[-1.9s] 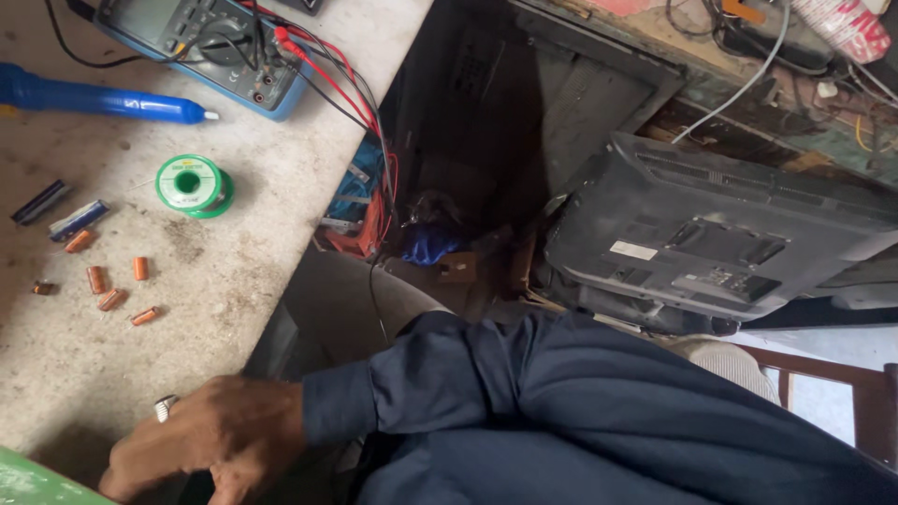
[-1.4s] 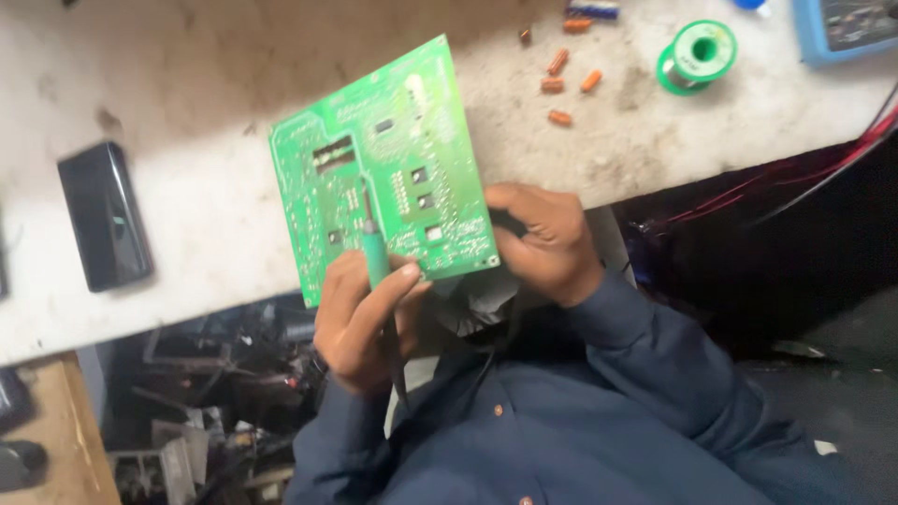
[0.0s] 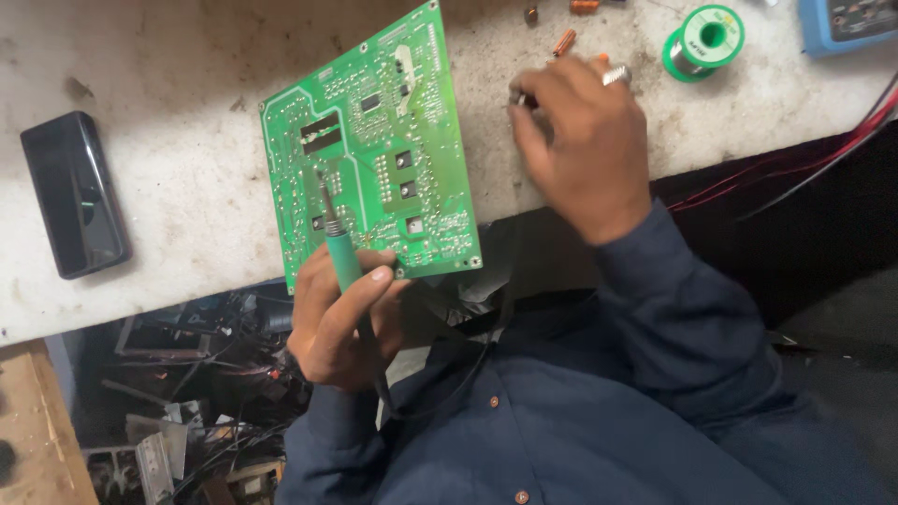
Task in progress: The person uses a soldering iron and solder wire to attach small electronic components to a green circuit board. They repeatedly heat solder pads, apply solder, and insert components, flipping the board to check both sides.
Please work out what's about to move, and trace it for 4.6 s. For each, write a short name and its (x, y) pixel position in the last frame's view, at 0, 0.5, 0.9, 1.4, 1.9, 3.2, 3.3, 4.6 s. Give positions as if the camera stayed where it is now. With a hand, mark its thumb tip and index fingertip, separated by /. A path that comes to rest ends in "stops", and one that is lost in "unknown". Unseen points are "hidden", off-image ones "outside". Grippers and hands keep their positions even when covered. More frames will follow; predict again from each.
green circuit board: (369, 151) (363, 151) (365, 150) (370, 154) (371, 148) (433, 168) (410, 165) (410, 165)
green-handled soldering iron: (342, 258) (331, 253) (338, 253) (340, 252) (346, 250) (510, 234) (483, 216) (515, 254)
green solder wire spool: (703, 42) (703, 42) (703, 42) (703, 42) (703, 42) (703, 42) (703, 42) (628, 272)
small dark capacitor: (521, 98) (626, 46) stops
left hand: (401, 274)/(377, 267) (400, 272)/(365, 262) (398, 268)/(373, 263) (396, 268)/(374, 263) (405, 267)/(381, 262) (520, 266)/(534, 247) (512, 244)/(516, 225) (569, 285)/(566, 256)
right hand: (516, 115)/(518, 89) (463, 158)/(430, 122) (455, 151)/(424, 123) (463, 149)/(439, 131) (473, 148)/(447, 137) (649, 170)/(663, 149) (663, 144)/(680, 119) (605, 303)/(627, 241)

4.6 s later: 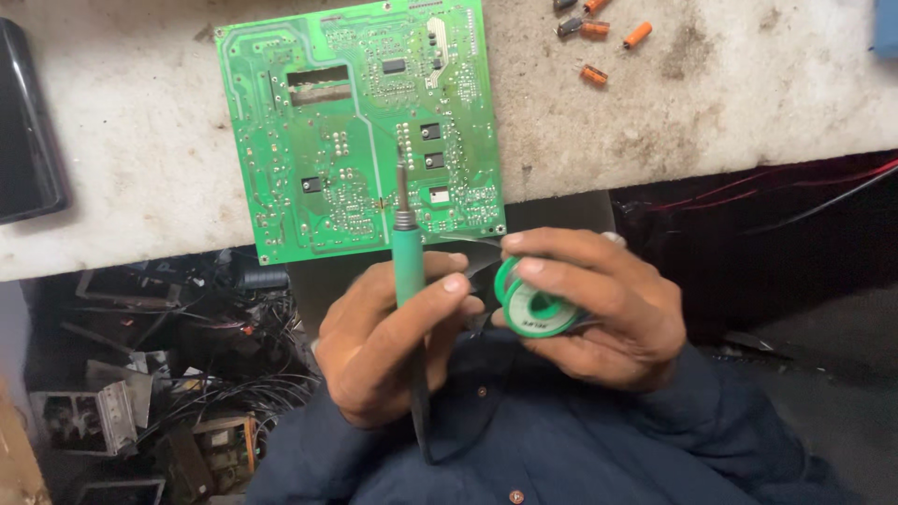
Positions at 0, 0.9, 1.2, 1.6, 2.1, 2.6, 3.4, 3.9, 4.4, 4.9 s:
green circuit board: (362, 129) (362, 129) (362, 129) (362, 129) (362, 129) (362, 129) (362, 129) (362, 129) (353, 128) (107, 154)
green-handled soldering iron: (407, 262) (343, 210) (407, 189) (345, 219) (318, 248) (308, 231) (398, 259) (338, 240) (301, 257) outside
green solder wire spool: (537, 296) (727, 131) (740, 60) stops
small dark capacitor: (568, 27) (568, 27) (568, 27) (537, 20) (520, 15) (440, 293) (496, 335) (502, 310) (588, 236) outside
left hand: (474, 301)/(455, 275) (430, 260)/(417, 216) (434, 246)/(450, 197) (407, 270)/(391, 230) (405, 302)/(359, 265) (424, 313)/(398, 281) (469, 335)/(480, 322) (480, 337)/(441, 266) (404, 282)/(386, 273) outside
right hand: (513, 326)/(534, 264) (678, 156)/(740, 92) (682, 82)/(747, 12) (550, 40)/(551, 26) (544, 36)/(539, 26) (471, 276)/(460, 263) (520, 316)/(515, 324) (511, 307)/(530, 310) (576, 244)/(590, 227) outside

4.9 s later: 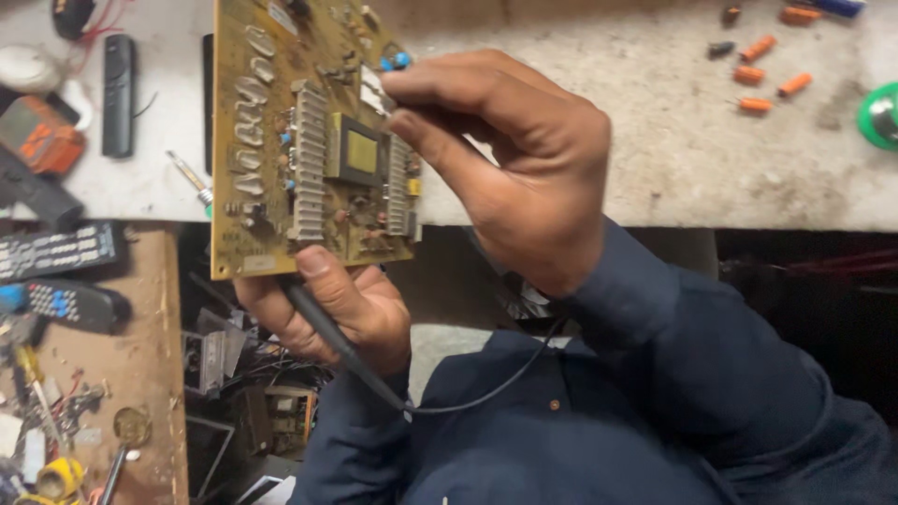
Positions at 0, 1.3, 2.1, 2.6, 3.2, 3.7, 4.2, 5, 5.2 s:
green circuit board: (316, 137) (329, 148) (337, 146) (327, 146) (320, 146) (319, 144) (328, 145) (338, 146) (340, 148)
green-handled soldering iron: (208, 206) (201, 199) (199, 204) (187, 197) (178, 194) (173, 192) (182, 196) stops
small dark capacitor: (389, 105) (239, 58) (216, 54) (201, 52) (246, 31) (233, 35) (220, 39) stops
left hand: (315, 256)/(259, 229) (288, 241)/(248, 228) (290, 249)/(239, 241) (279, 248)/(232, 238) (263, 247)/(222, 240) (262, 247)/(215, 234) (264, 245)/(217, 235) (273, 244)/(227, 234) (271, 243)/(224, 227)
right hand: (407, 131)/(407, 100) (259, 74)/(242, 50) (233, 49)/(192, 26) (218, 62)/(194, 35) (264, 51)/(244, 27) (243, 61)/(233, 37) (227, 59)/(231, 33) (236, 55)/(240, 44) (237, 54)/(247, 42)

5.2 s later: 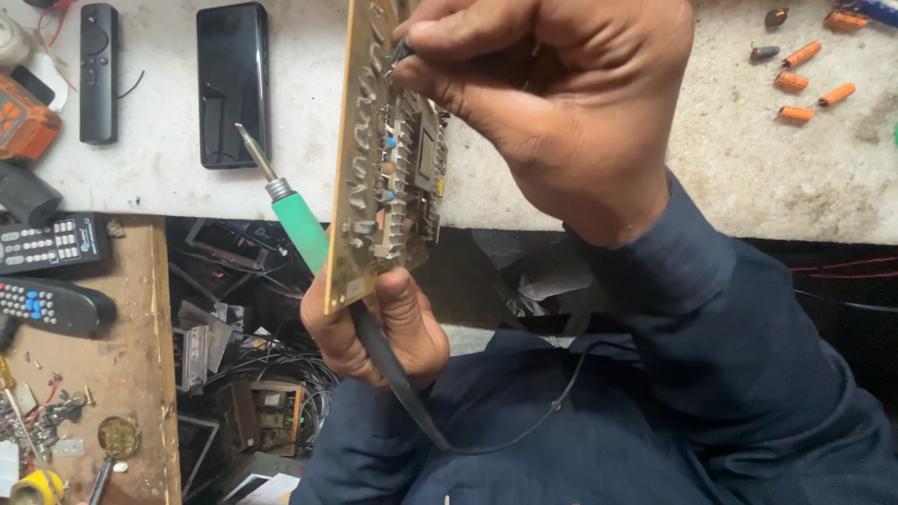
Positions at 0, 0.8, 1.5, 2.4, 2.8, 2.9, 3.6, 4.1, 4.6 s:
green circuit board: (386, 147) (371, 147) (366, 142) (348, 108) (351, 107) (366, 109) (582, 166) stops
green-handled soldering iron: (302, 230) (290, 230) (280, 232) (255, 254) (255, 251) (267, 252) (553, 294) (546, 289) (524, 290)
small dark capacitor: (401, 52) (375, 59) (369, 65) (336, 51) (344, 43) (357, 39) hidden hidden hidden
left hand: (391, 277)/(341, 260) (394, 278)/(336, 243) (385, 281)/(330, 237) (365, 303)/(312, 269) (354, 288)/(310, 234) (361, 278)/(320, 220) (602, 310)/(623, 295) (606, 307)/(627, 293) (586, 311)/(602, 295)
right hand: (417, 76)/(443, 65) (397, 74)/(411, 61) (382, 86)/(404, 72) (360, 84)/(362, 52) (363, 63)/(377, 9) (374, 57)/(383, 6) (694, 195)/(668, 179) (683, 184)/(685, 169) (670, 191)/(674, 154)

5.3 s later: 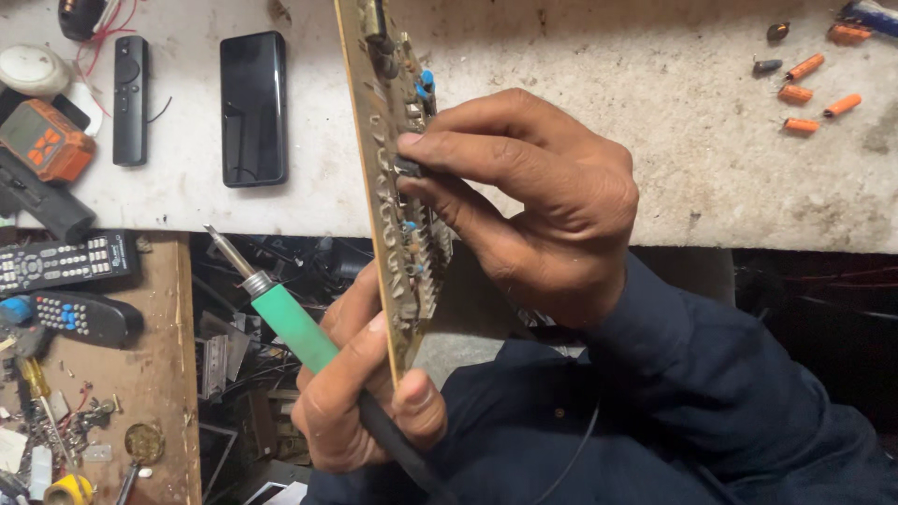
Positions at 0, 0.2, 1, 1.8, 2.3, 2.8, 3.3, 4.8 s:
green circuit board: (397, 175) (397, 172) (423, 184) (429, 169) (445, 167) (480, 167) (515, 158) (500, 178)
green-handled soldering iron: (293, 325) (299, 326) (314, 344) (314, 349) (322, 346) (328, 352) (364, 357) (367, 332)
small dark capacitor: (407, 167) (409, 168) (438, 179) (442, 187) (459, 192) (497, 170) (528, 155) (544, 316)
left hand: (424, 365)/(376, 315) (418, 374)/(377, 326) (425, 376)/(395, 336) (425, 383)/(399, 343) (427, 372)/(405, 341) (441, 346)/(418, 327) (478, 327)/(465, 315) (520, 340)/(510, 306)
right hand: (413, 185)/(407, 138) (416, 179)/(407, 136) (441, 199)/(450, 158) (447, 204)/(447, 162) (455, 226)/(475, 175) (483, 210)/(502, 181) (524, 193)/(548, 192) (553, 332)/(583, 323)

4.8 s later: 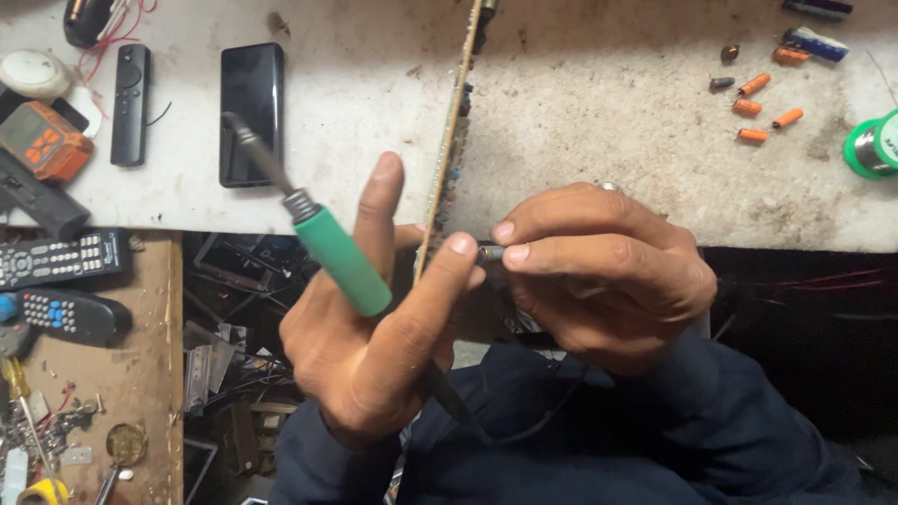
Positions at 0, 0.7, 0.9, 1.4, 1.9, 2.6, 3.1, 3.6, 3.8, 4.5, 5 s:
green circuit board: (452, 133) (523, 162) (553, 162) (569, 161) (573, 149) (496, 123) (453, 123) (450, 124) (456, 120) (503, 96) (500, 100)
green-handled soldering iron: (341, 261) (448, 323) (471, 333) (507, 339) (508, 332) (335, 271) (283, 222) (299, 216) (308, 211) (343, 211) (328, 237)
small dark capacitor: (491, 252) (544, 305) (561, 330) (579, 330) (582, 312) (566, 241) (469, 271) (461, 296) (466, 292) (497, 268) (498, 275)
left hand: (473, 278)/(459, 235) (540, 304)/(537, 296) (561, 335)/(553, 321) (569, 324)/(562, 326) (582, 316)/(568, 315) (449, 270)/(437, 249) (456, 276)/(421, 226) (446, 275)/(419, 245) (452, 276)/(432, 246) (488, 293)/(473, 235) (482, 285)/(472, 253)
right hand: (502, 272)/(519, 250) (565, 303)/(536, 291) (567, 331)/(544, 320) (580, 337)/(560, 325) (589, 308)/(566, 306) (576, 254)/(573, 229) (495, 272)/(478, 243) (476, 295)/(457, 278) (480, 291)/(466, 273) (520, 253)/(482, 252) (517, 258)/(478, 266)

